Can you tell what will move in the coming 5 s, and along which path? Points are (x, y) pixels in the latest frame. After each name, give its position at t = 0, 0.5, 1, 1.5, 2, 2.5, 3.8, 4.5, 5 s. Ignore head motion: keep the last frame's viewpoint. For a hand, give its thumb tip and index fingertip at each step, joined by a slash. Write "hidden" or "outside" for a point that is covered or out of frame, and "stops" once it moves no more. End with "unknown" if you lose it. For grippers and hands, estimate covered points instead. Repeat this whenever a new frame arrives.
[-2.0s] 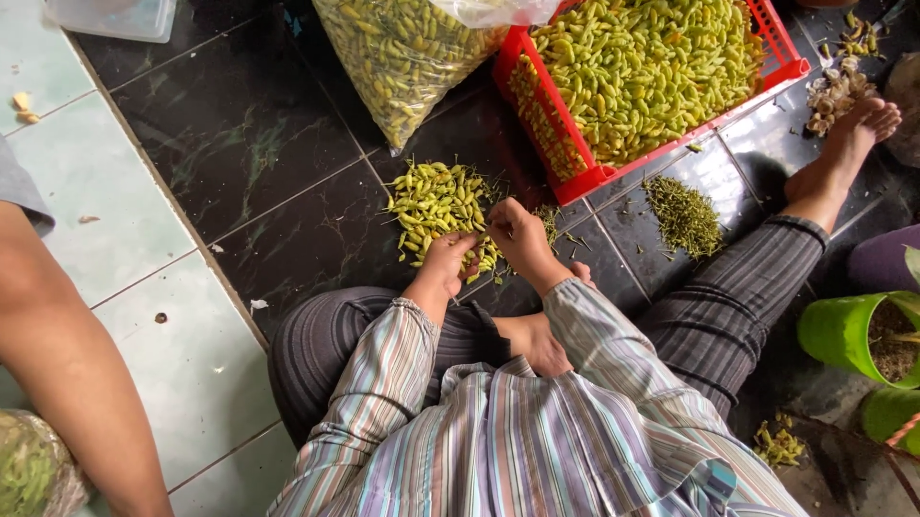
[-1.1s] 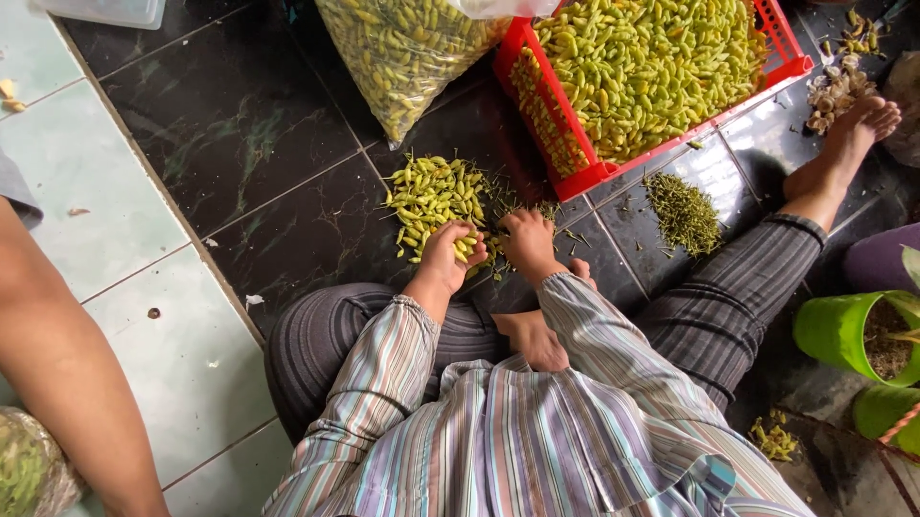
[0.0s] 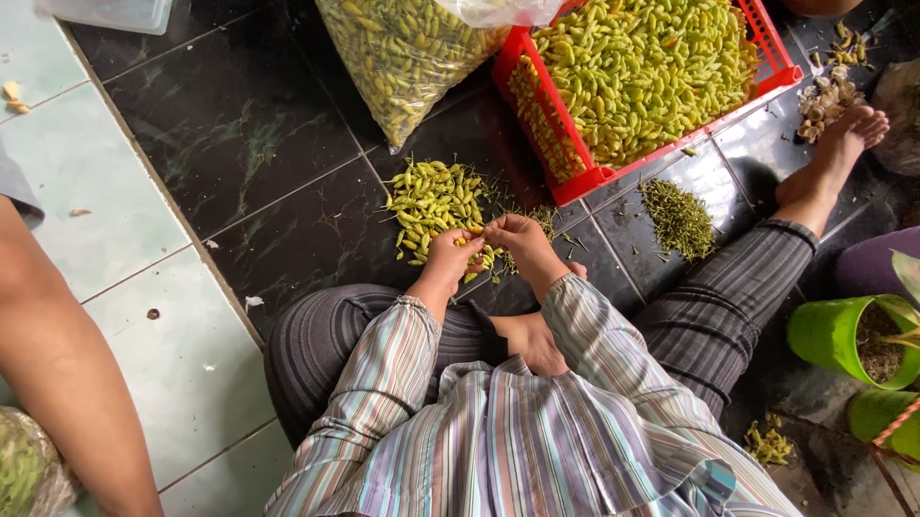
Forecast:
handful of green chilies: (471, 258) (468, 258) (469, 253) (467, 252) (465, 243) (459, 235) hidden hidden hidden
left hand: (483, 239)/(479, 238) (477, 230)/(473, 232) (478, 226)/(471, 228) (481, 227)/(476, 226) (477, 227)/(472, 226) (469, 215)/(462, 215) (425, 227)/(427, 227) (443, 230)/(441, 231) (438, 230)/(436, 231)
right hand: (484, 229)/(488, 235) (495, 217)/(499, 225) (490, 226)/(488, 229) (493, 228)/(493, 229) (510, 216)/(513, 212) (536, 258)/(547, 245) (485, 242)/(487, 230) (505, 230)/(510, 227) (479, 250)/(480, 248)

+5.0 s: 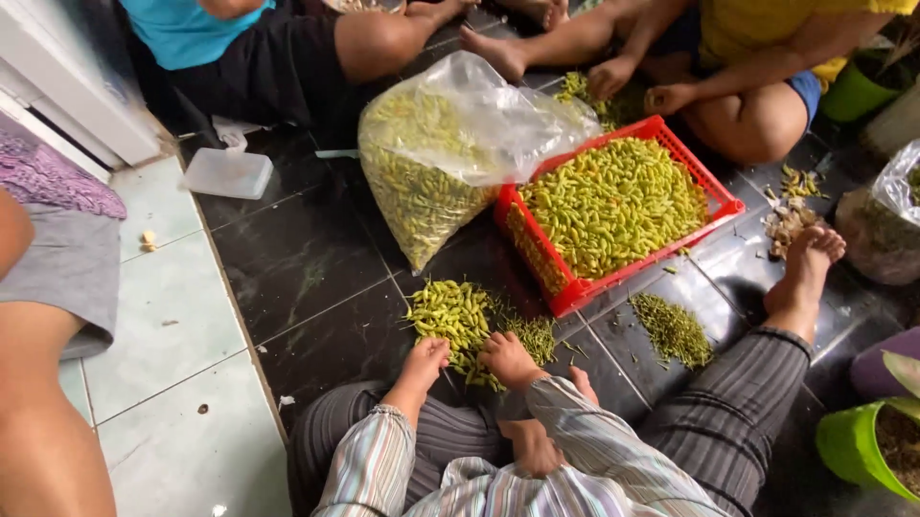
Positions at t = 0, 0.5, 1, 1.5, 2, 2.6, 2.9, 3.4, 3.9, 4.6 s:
handful of green chilies: hidden hidden hidden hidden (458, 355) (461, 369) (459, 361) (472, 375) (461, 367) (460, 367)
left hand: (446, 342)/(446, 343) (466, 345)/(469, 341) (473, 348)/(472, 347) (476, 362)/(475, 361) (457, 350)/(463, 351) (469, 358)/(470, 357) (482, 362)/(476, 354) (479, 359)/(474, 363) (459, 355)/(464, 354) (463, 344)/(465, 352)
right hand: (486, 361)/(486, 358) (485, 340)/(485, 335) (478, 348)/(481, 350) (482, 361)/(486, 361) (508, 359)/(504, 360) (505, 347)/(506, 340) (484, 354)/(490, 359) (493, 345)/(496, 353) (509, 348)/(509, 347) (530, 343)/(531, 336)

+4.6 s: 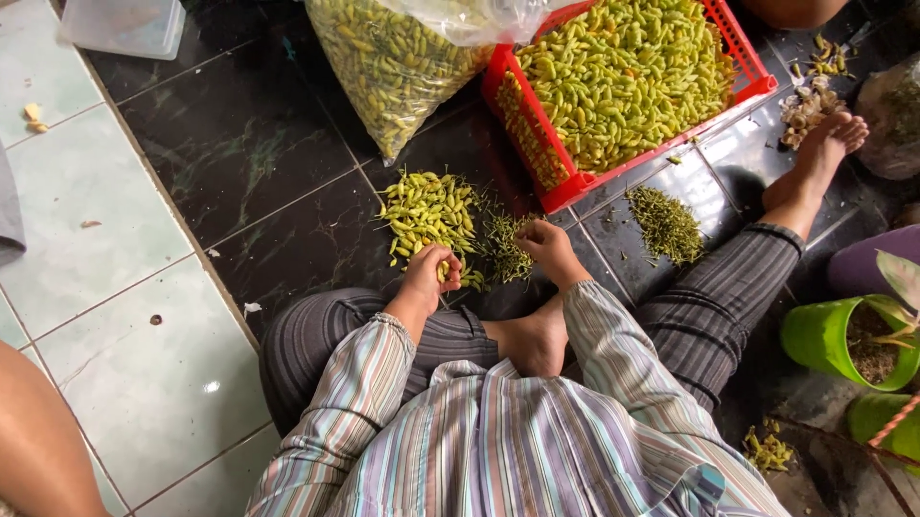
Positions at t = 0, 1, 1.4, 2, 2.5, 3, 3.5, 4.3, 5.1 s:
handful of green chilies: (443, 270) (478, 275) (453, 269) (415, 260) (438, 272) (456, 282) (459, 281) (448, 276) (457, 282)
left hand: (446, 246)/(449, 254) (494, 256)/(493, 258) (482, 255)/(486, 263) (405, 248)/(406, 245) (443, 254)/(442, 256) (462, 265)/(460, 269) (466, 266)/(463, 270) (454, 257)/(454, 261) (465, 265)/(463, 274)
right hand: (517, 244)/(519, 237) (503, 266)/(502, 252) (498, 263)/(497, 249) (486, 267)/(491, 266) (478, 276)/(478, 266) (475, 272)/(475, 263) (478, 263)/(483, 251) (485, 277)/(487, 272) (466, 272)/(471, 270)

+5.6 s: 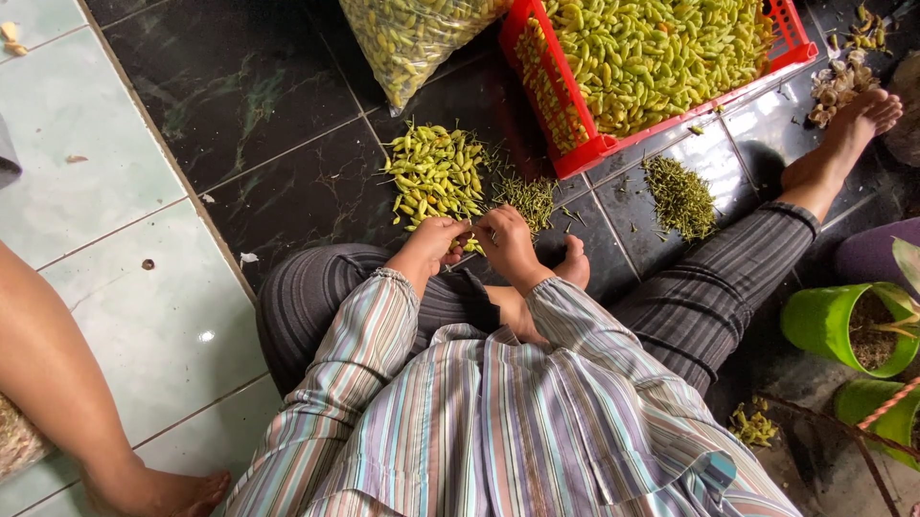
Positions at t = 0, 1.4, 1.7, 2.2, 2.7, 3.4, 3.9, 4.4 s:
handful of green chilies: (459, 241) (457, 236) (450, 227) (457, 234) (459, 238) (448, 227) (461, 236) (449, 218)
left hand: (470, 220)/(465, 232) (464, 222)/(463, 228) (447, 210)/(451, 212) (469, 214)/(466, 216) (472, 221)/(467, 221) (449, 209)/(449, 208) (471, 218)/(465, 222) (446, 201)/(452, 201)
right hand: (472, 224)/(481, 228) (493, 217)/(495, 218) (479, 231)/(485, 223) (474, 215)/(477, 211) (481, 212)/(484, 218) (483, 223)/(487, 217) (483, 222)/(483, 222) (472, 245)/(476, 236)

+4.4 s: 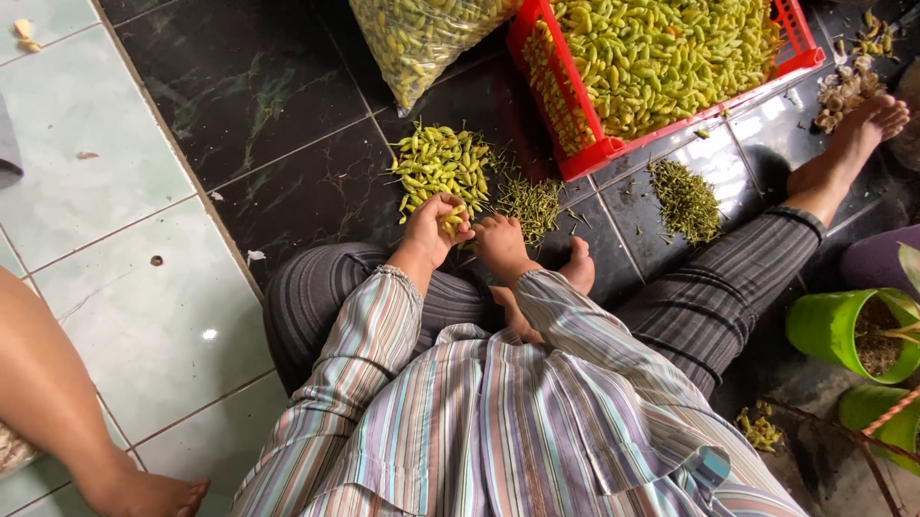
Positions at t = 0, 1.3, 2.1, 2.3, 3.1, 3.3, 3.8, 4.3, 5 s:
handful of green chilies: (453, 218) (456, 228) (464, 237) (463, 235) (454, 228) (459, 230) (462, 237) (457, 220) (463, 232)
small green chili: hidden hidden (471, 250) (471, 250) (475, 232) (475, 226) hidden hidden hidden
left hand: (451, 201)/(457, 201) (466, 206)/(464, 208) (479, 215)/(474, 221) (477, 216)/(472, 221) (457, 205)/(457, 207) (466, 211)/(465, 215) (472, 214)/(467, 220) (456, 202)/(453, 208) (470, 217)/(469, 215)
right hand: (475, 245)/(479, 236) (489, 245)/(487, 219) (489, 214)/(488, 219) (486, 214)/(487, 221) (487, 240)/(486, 236) (487, 234)/(486, 232) (484, 217)/(491, 227) (502, 228)/(500, 207) (483, 212)/(490, 214)

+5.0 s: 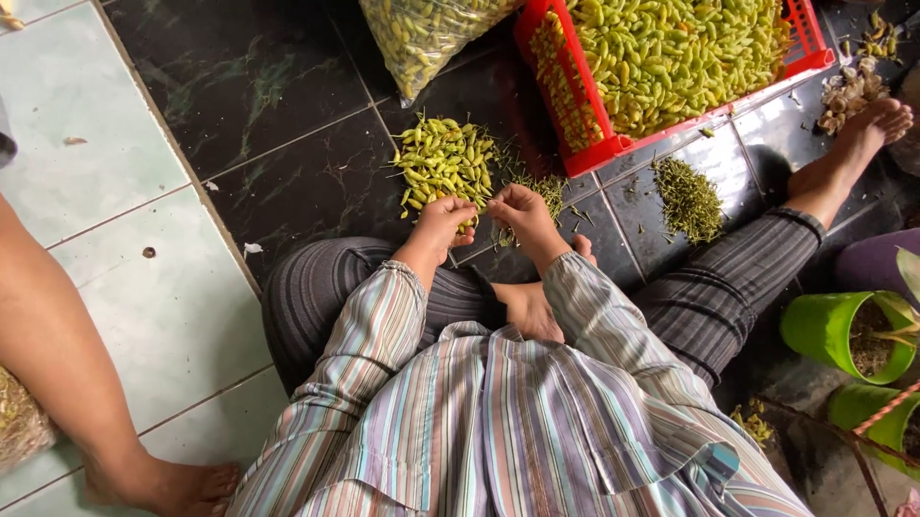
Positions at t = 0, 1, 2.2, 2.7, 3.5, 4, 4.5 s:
handful of green chilies: (466, 224) (422, 197) (463, 229) (449, 212) (455, 216) (446, 213) (444, 211)
left hand: (473, 208)/(472, 207) (419, 170)/(422, 173) (480, 214)/(472, 217) (455, 186)/(459, 191) (472, 197)/(467, 201) (452, 187)/(446, 190) (445, 188)/(444, 189)
right hand: (487, 204)/(494, 206) (452, 242)/(450, 242) (492, 193)/(499, 200) (474, 225)/(486, 218) (484, 211)/(486, 206) (509, 211)/(512, 192) (475, 208)/(478, 201)

